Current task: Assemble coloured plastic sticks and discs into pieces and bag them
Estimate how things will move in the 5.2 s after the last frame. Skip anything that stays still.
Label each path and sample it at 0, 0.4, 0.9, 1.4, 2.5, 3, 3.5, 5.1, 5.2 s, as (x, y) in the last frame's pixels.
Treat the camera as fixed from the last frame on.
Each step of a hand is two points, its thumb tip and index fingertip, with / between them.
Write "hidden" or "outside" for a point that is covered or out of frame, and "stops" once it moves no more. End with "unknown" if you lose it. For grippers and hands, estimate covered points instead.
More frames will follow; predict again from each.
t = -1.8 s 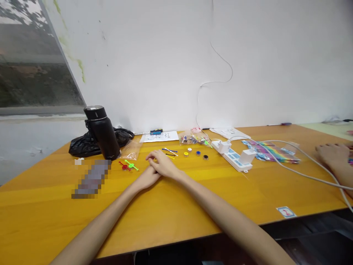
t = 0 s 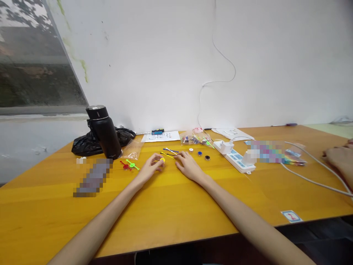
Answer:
yellow plastic disc: (163, 160) (161, 159) (163, 157) (164, 157) (162, 160) (163, 158) (175, 140) (124, 172) (124, 172)
yellow plastic stick: (169, 156) (170, 161) (171, 151) (163, 157) (161, 159) (163, 157) (175, 143) (125, 173) (125, 173)
left hand: (165, 161)/(163, 160) (165, 160)/(159, 159) (164, 158)/(164, 156) (165, 159)/(165, 155) (164, 160)/(165, 157) (164, 157)/(166, 154) (166, 162)/(169, 164) unknown
right hand: (176, 162)/(174, 159) (178, 160)/(178, 162) (179, 154)/(179, 156) (173, 158)/(171, 157) (168, 164)/(166, 165) (166, 166)/(166, 169) (176, 151)/(176, 153) (139, 169)/(135, 170) (159, 164)/(155, 165)

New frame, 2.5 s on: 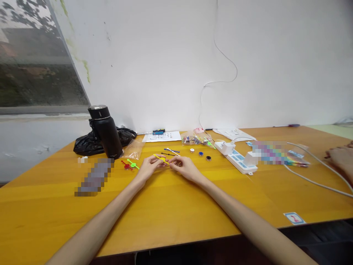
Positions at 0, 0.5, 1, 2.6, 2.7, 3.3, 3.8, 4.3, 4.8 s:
yellow plastic disc: (163, 160) (164, 159) (176, 140) (125, 172) stops
yellow plastic stick: (162, 159) (164, 157) (177, 143) (126, 173) stops
black plastic disc: (208, 158) (208, 158) (208, 158) (208, 158) (208, 158) (204, 157) (174, 161) (164, 161) (165, 162)
black plastic stick: (169, 154) (169, 154) (169, 154) (169, 154) (169, 154) (169, 154) (169, 154) (169, 154) (170, 162)
left hand: (165, 160)/(166, 157) (165, 157)/(167, 155) (167, 163)/(170, 164) unknown
right hand: (169, 164)/(167, 165) (167, 166)/(167, 169) (177, 151)/(177, 153) (140, 169)/(136, 170) (160, 164)/(156, 165) (203, 160)/(201, 159) (174, 165)/(175, 161) (175, 161)/(172, 156) (175, 160)/(175, 161)

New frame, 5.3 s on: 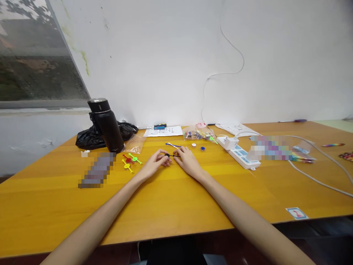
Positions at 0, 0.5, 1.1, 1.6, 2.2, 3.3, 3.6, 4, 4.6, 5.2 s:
black plastic disc: (167, 155) (168, 155) (168, 153) (167, 152) (167, 153) (166, 154) (163, 152) (162, 151) (168, 140) (173, 138)
black plastic stick: (172, 155) (172, 151) (167, 152) (168, 150) (166, 150) (165, 152) (162, 150) (161, 150) (169, 142) (172, 139)
left hand: (169, 156)/(168, 155) (170, 157)/(169, 155) (169, 156)/(169, 153) (168, 154)/(168, 152) (169, 155)/(169, 152) (168, 155)/(168, 154) (165, 152)/(162, 154) (165, 152)/(163, 153) (162, 149)/(165, 146) (169, 164)/(173, 160)
right hand: (175, 156)/(175, 155) (174, 149)/(174, 150) (172, 151)/(171, 154) (173, 152)/(173, 157) (170, 153)/(170, 159) (168, 158)/(169, 165) (167, 160)/(167, 167) (167, 160)/(167, 167) (171, 152)/(168, 158) (174, 149)/(170, 155)

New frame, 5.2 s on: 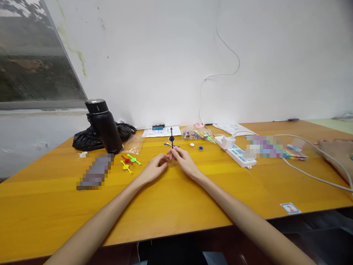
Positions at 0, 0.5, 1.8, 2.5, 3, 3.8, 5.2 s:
black plastic disc: (172, 138) (136, 156) stops
black plastic stick: (172, 139) (136, 156) (139, 157) stops
blue plastic disc: (200, 148) (200, 148) (200, 148) (202, 149) (174, 159) (172, 162) (166, 152)
left hand: (168, 164)/(172, 160) (167, 165)/(168, 161) (168, 166)/(170, 162) (167, 164)/(173, 165) (173, 165)/(172, 157) (174, 164)/(174, 161) (166, 153)/(166, 150)
right hand: (173, 150)/(169, 155) (144, 161)/(143, 166) (148, 155)/(148, 160) (198, 149)/(198, 148) (174, 161)/(172, 158) (180, 152)/(177, 150) (180, 149)/(175, 151)

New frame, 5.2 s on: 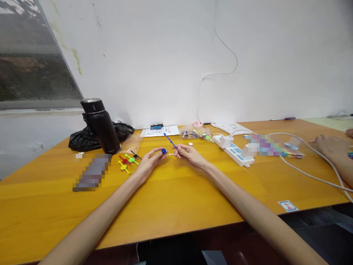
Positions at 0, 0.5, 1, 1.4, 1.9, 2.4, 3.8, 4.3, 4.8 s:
blue plastic disc: (164, 151) (165, 152) (166, 154) (164, 154) (163, 152) (186, 126) hidden hidden (122, 178)
blue plastic stick: (171, 141) (164, 152) (164, 154) (162, 153) (162, 151) (187, 126) hidden hidden (119, 180)
left hand: (164, 152)/(164, 149) (166, 155)/(166, 149) (168, 157)/(168, 153) (167, 156)/(166, 151) (164, 152)/(164, 150) (163, 152)/(166, 154) unknown
right hand: (178, 148)/(173, 150) (172, 156)/(171, 158) (171, 158)/(170, 160) (170, 159)/(171, 165) (169, 158)/(169, 166) (186, 138)/(182, 141) unknown

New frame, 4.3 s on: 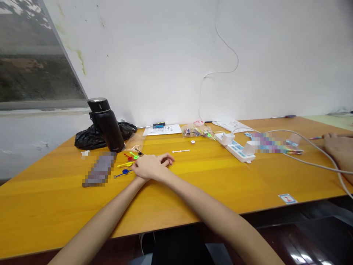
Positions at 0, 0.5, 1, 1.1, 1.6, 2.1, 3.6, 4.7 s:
white plastic disc: (192, 142) (192, 142) (190, 142) (189, 142) (186, 143) (171, 153) (167, 149) (169, 149)
white plastic stick: (180, 151) (180, 151) (180, 151) (180, 151) (180, 151) hidden (184, 141) (167, 147)

